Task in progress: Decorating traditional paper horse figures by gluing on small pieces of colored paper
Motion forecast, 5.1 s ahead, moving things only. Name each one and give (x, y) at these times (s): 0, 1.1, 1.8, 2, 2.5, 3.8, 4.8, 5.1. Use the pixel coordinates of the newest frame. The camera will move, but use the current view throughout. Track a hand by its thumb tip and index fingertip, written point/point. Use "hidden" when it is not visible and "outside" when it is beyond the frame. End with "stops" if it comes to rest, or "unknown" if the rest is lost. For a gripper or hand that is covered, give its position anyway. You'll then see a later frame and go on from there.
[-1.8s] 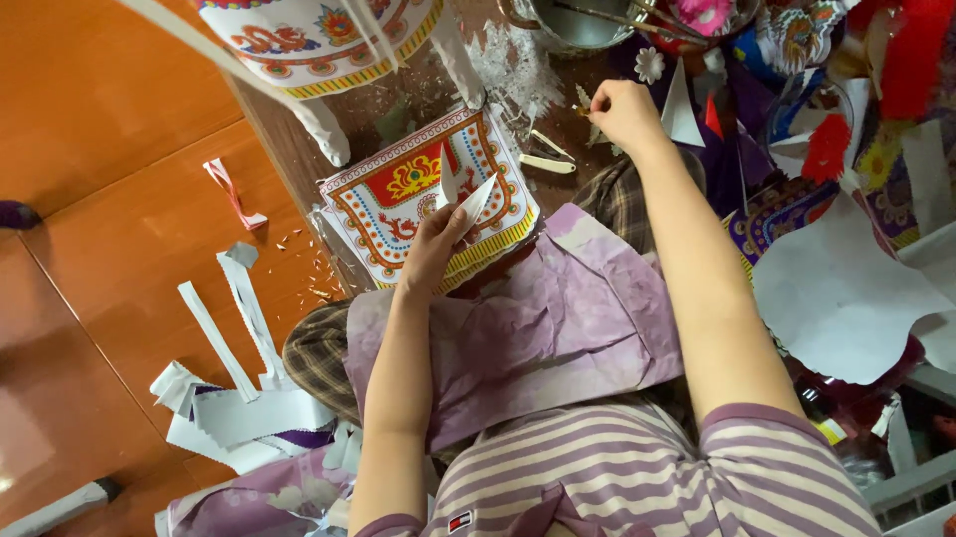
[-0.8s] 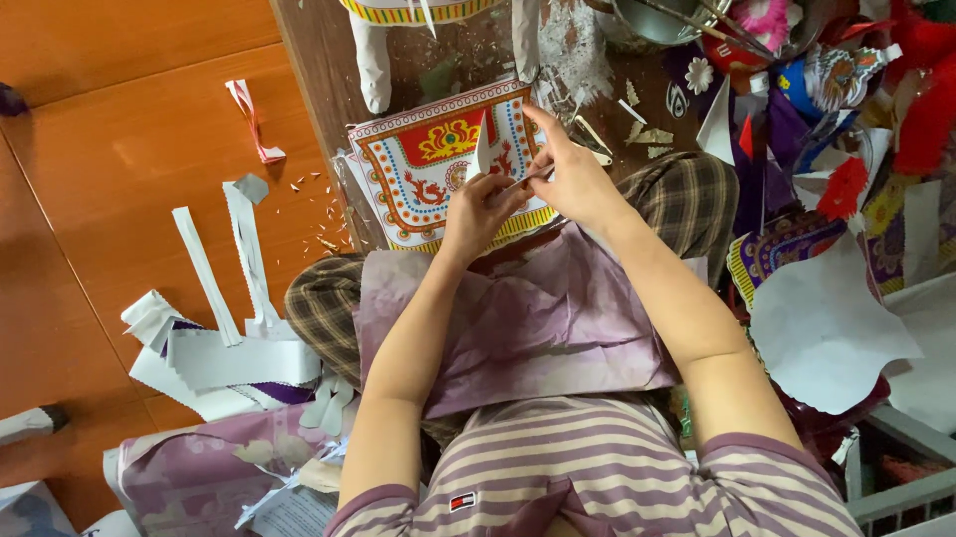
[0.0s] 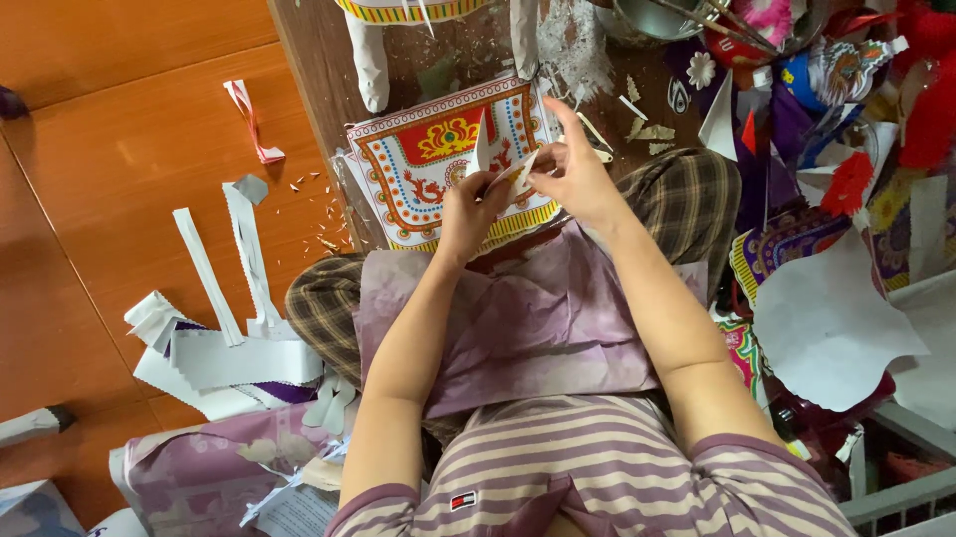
white folded paper ear: (517, 176) (503, 197) stops
white folded paper ear: (480, 152) (465, 140) (488, 156) (490, 154) (499, 156) (526, 183) (522, 160) (527, 164)
small gold foil piece: hidden hidden hidden hidden hidden (609, 122) (617, 124) (582, 135)
left hand: (504, 187)/(507, 189) (483, 181)/(468, 151) (476, 165)/(485, 163) (478, 170)/(486, 160) (483, 171)/(490, 172) (502, 203)/(510, 203) (503, 166)/(510, 175) (515, 188)/(524, 181)
right hand: (527, 182)/(539, 99) (598, 19)/outside (605, 51)/outside (609, 54)/(614, 1) (626, 75)/(632, 22) (609, 148)/(607, 145) (611, 135)/(615, 119) (564, 152)/(569, 141)

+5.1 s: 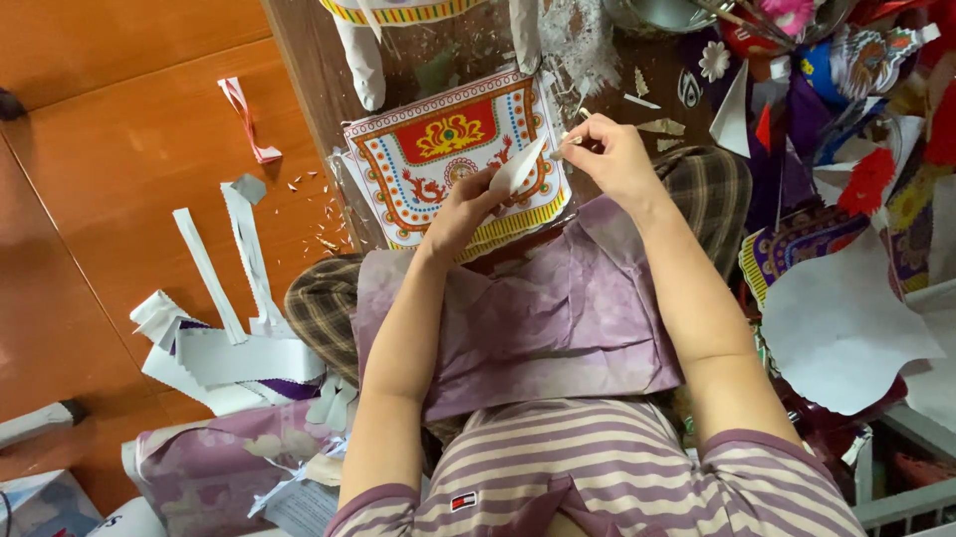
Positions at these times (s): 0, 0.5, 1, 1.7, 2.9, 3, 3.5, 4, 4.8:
white folded paper ear: (518, 167) (495, 151) (508, 162) (501, 159) (520, 166) (518, 167) (498, 171) (500, 170) (508, 173)
small gold foil piece: (575, 139) (585, 125) (543, 148) (514, 193) (517, 170) (518, 172) (501, 165) (500, 164) (511, 173)
left hand: (506, 192)/(515, 184) (498, 176)/(491, 156) (503, 172)/(500, 172) (492, 170)/(490, 178) (501, 184)/(511, 156) (504, 183)/(514, 159) (487, 178)/(496, 157) (485, 181)/(490, 161) (501, 185)/(516, 160)
right hand: (557, 155)/(562, 145) (598, 117)/(541, 120) (548, 145)/(506, 163) (518, 203)/(501, 162) (647, 87)/(641, 67) (641, 63)/(638, 39) (648, 67)/(656, 1) (614, 30)/outside (527, 156)/(536, 92)

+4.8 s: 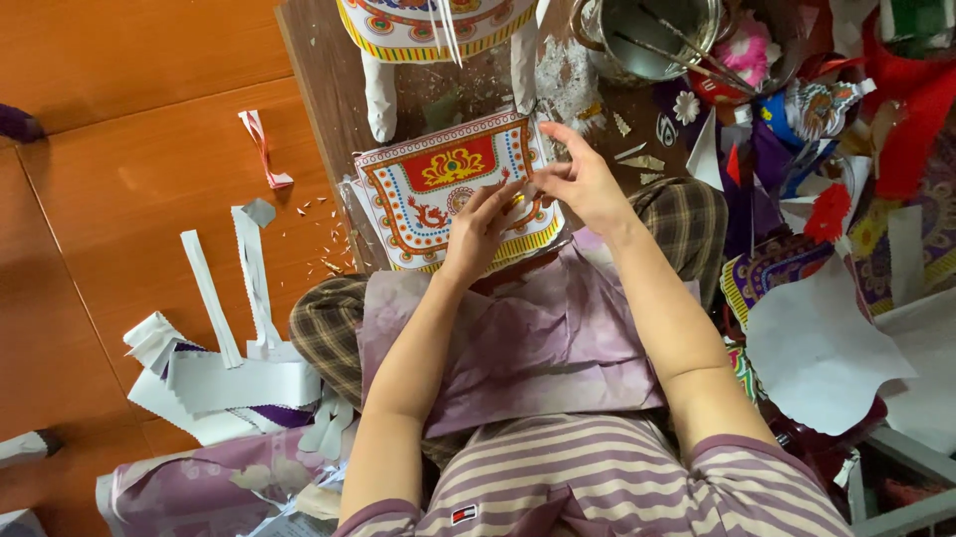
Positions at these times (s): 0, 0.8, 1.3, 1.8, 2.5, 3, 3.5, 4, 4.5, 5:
white folded paper ear: (515, 195) (514, 198) (514, 194) (508, 198) (513, 189) (516, 189) (528, 184) (453, 184) (438, 175) (438, 175)
small gold foil piece: (518, 195) (520, 191) (517, 190) (509, 195) (511, 195) (511, 195) (532, 181) (455, 174) (436, 163) (436, 163)
left hand: (509, 206)/(524, 183) (506, 203)/(518, 182) (510, 202)/(507, 180) (514, 208)/(511, 211) (513, 201)/(513, 206) (515, 207)/(515, 210) (516, 221)/(533, 196) (459, 215)/(478, 187) (568, 280)/(585, 250) (611, 345)/(632, 318)
right hand: (533, 181)/(541, 124) (526, 186)/(527, 183) (527, 183)/(532, 178) (531, 187)/(546, 123) (521, 189)/(539, 126) (528, 185)/(550, 125) (544, 169)/(564, 102) (627, 133)/(651, 67) (615, 136)/(630, 115) (701, 269)/(712, 257)

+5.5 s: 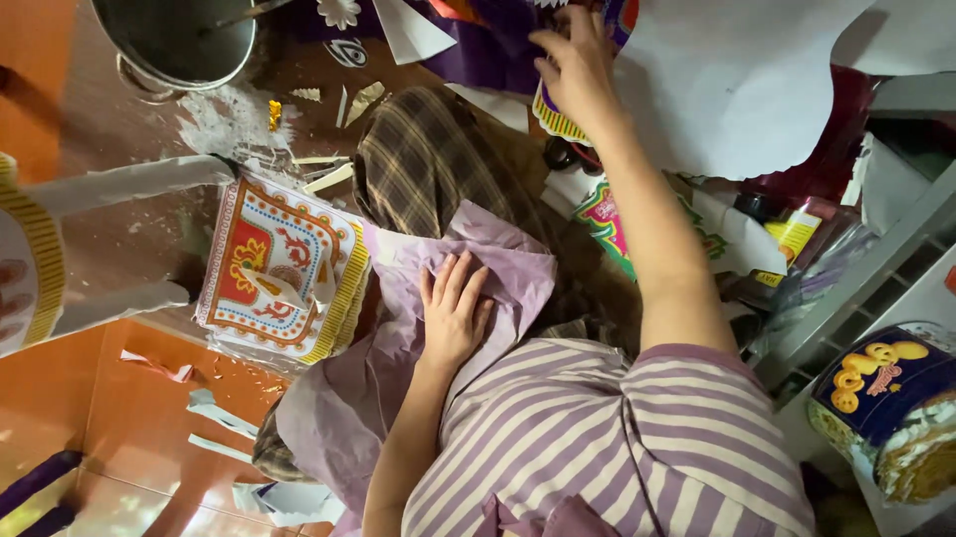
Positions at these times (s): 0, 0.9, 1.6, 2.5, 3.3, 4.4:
stack of white and purple patterned paper cutouts: (724, 82) (715, 79) (711, 77) (782, 62) (663, 114) (564, 457)
left hand: (492, 300)/(485, 267) (494, 298)/(485, 267) (496, 298)/(488, 267) (496, 293)/(489, 264) (494, 291)/(484, 261) (209, 379)/(193, 366)
right hand: (539, 58)/(533, 36) (459, 71)/(457, 28) (538, 45)/(523, 31) (687, 58)/(685, 47) (557, 94)/(563, 96) (505, 34)/(522, 12)

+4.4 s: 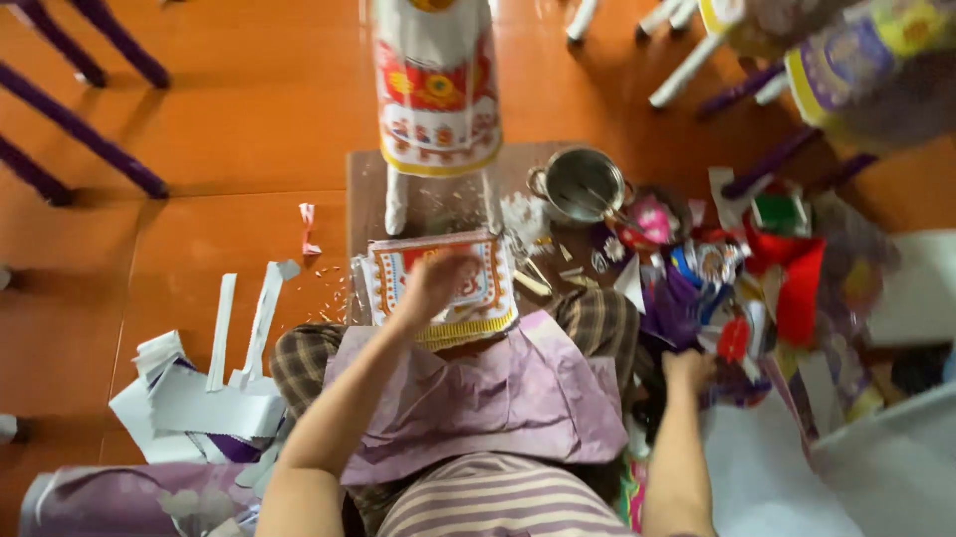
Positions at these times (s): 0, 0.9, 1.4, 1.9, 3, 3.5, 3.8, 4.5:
white decorated paper horse: (438, 90) (438, 90) (368, 38) (377, 36) (386, 72) (399, 89) (412, 84) (421, 81)
left hand: (478, 272)/(487, 261) (421, 34)/outside outside outside outside (421, 25)/(440, 12) outside outside
right hand: (670, 354)/(682, 358) (654, 321)/(653, 307) (591, 315)/(588, 305) (594, 314)/(591, 303) (596, 314)/(592, 302) (593, 319)/(589, 304) (592, 318)/(586, 303) (597, 309)/(590, 293)

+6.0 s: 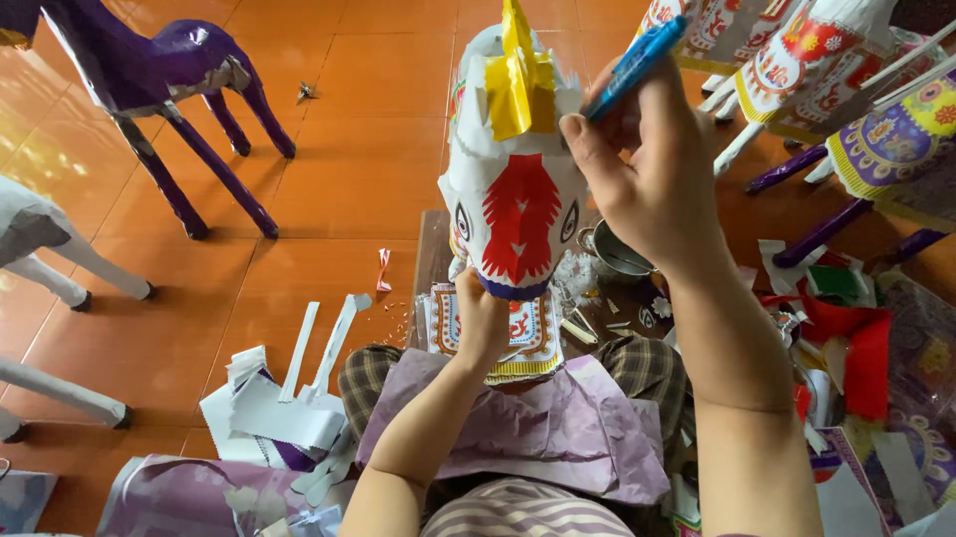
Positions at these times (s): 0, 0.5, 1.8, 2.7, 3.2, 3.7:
white folded paper ear: (480, 327) (480, 327) (480, 327) (487, 355) (494, 367) (485, 369)
small gold foil piece: hidden hidden (505, 311) (490, 348) (497, 361) hidden
white decorated paper horse: (511, 194) (505, 206) (517, 264) (519, 205) stops
blue craft knife: (633, 69) (511, 79) (691, 438) hidden hidden hidden
thin glue brush: hidden hidden hidden (646, 288) (624, 285) (619, 294)
left hand: (514, 269)/(520, 277) (525, 271)/(533, 276) (520, 247)/(527, 261) (487, 376)/(494, 348) (493, 384)/(508, 374) (485, 386)/(493, 385)
right hand: (574, 115)/(599, 98) (494, 120)/(509, 91) (688, 458)/(694, 451) (658, 303)/(662, 303) (642, 322)/(641, 314) (635, 325)/(633, 324)

